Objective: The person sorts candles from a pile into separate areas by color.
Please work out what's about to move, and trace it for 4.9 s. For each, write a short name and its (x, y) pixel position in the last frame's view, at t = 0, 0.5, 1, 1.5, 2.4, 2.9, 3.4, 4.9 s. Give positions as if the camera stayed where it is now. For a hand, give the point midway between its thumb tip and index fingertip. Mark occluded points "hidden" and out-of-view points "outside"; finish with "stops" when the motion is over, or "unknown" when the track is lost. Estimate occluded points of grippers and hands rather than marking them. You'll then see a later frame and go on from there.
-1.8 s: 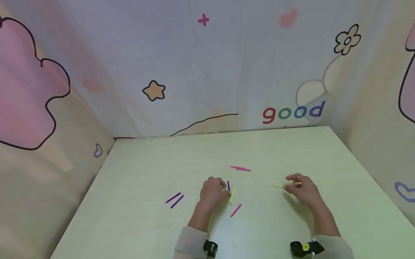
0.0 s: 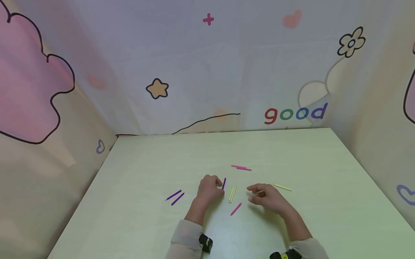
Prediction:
purple candle: (224, 184) (223, 184) (223, 183) (224, 183) (226, 184) (226, 184) (226, 187) (211, 194)
left hand: (223, 185) (224, 186) (223, 186) (222, 186) (222, 186) (222, 186) (221, 188) (206, 195)
right hand: (247, 190) (242, 193) (241, 196) (240, 197) (241, 199) (243, 200) stops

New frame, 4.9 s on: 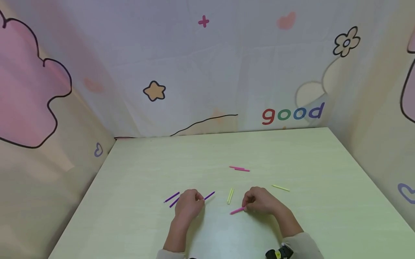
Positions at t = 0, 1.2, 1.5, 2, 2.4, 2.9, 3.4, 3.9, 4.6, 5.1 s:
purple candle: (209, 196) (189, 200) (185, 202) (179, 202) (176, 203) (175, 204) stops
left hand: (205, 196) (186, 201) (183, 202) (176, 204) (174, 204) (173, 205) (172, 206) (172, 205) (171, 204) (180, 202)

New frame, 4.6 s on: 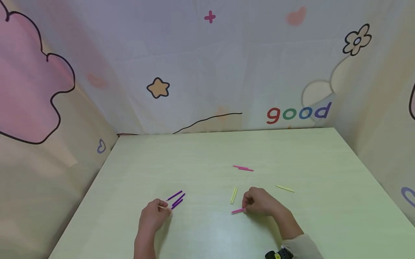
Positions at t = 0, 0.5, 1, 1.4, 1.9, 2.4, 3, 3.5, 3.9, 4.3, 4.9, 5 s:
pink candle: (239, 211) (244, 205) (248, 198) (250, 196) (253, 188) (254, 179) (251, 177) (249, 174) stops
left hand: (173, 203) (183, 201) (190, 198) (197, 199) (207, 198) (217, 196) (225, 195) (230, 193) (231, 192) (233, 192) (231, 196) (231, 196)
right hand: (244, 204) (250, 199) (254, 194) (256, 193) (259, 186) (258, 178) (255, 175) (254, 172) stops

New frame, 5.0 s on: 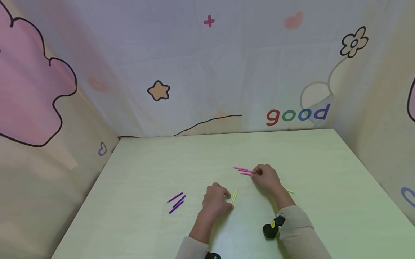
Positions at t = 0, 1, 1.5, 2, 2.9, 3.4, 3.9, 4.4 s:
right hand: (252, 172) (250, 179) (243, 184) (239, 187) (241, 190) (241, 193) (241, 196) (242, 197)

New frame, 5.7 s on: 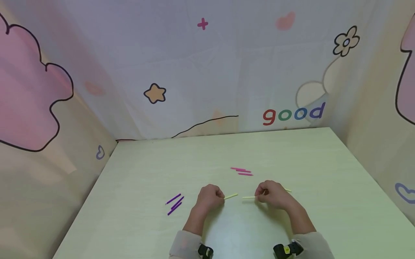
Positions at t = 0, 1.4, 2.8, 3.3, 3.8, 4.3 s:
yellow candle: (250, 197) (276, 192) (285, 193) stops
right hand: (256, 193) (281, 190) (290, 190) (290, 189) stops

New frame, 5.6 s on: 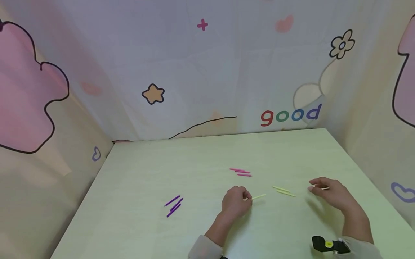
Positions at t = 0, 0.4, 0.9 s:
yellow candle: (258, 196) (268, 198) (271, 190)
left hand: (248, 195) (258, 196) (261, 189)
right hand: (304, 181) (315, 183) (314, 180)

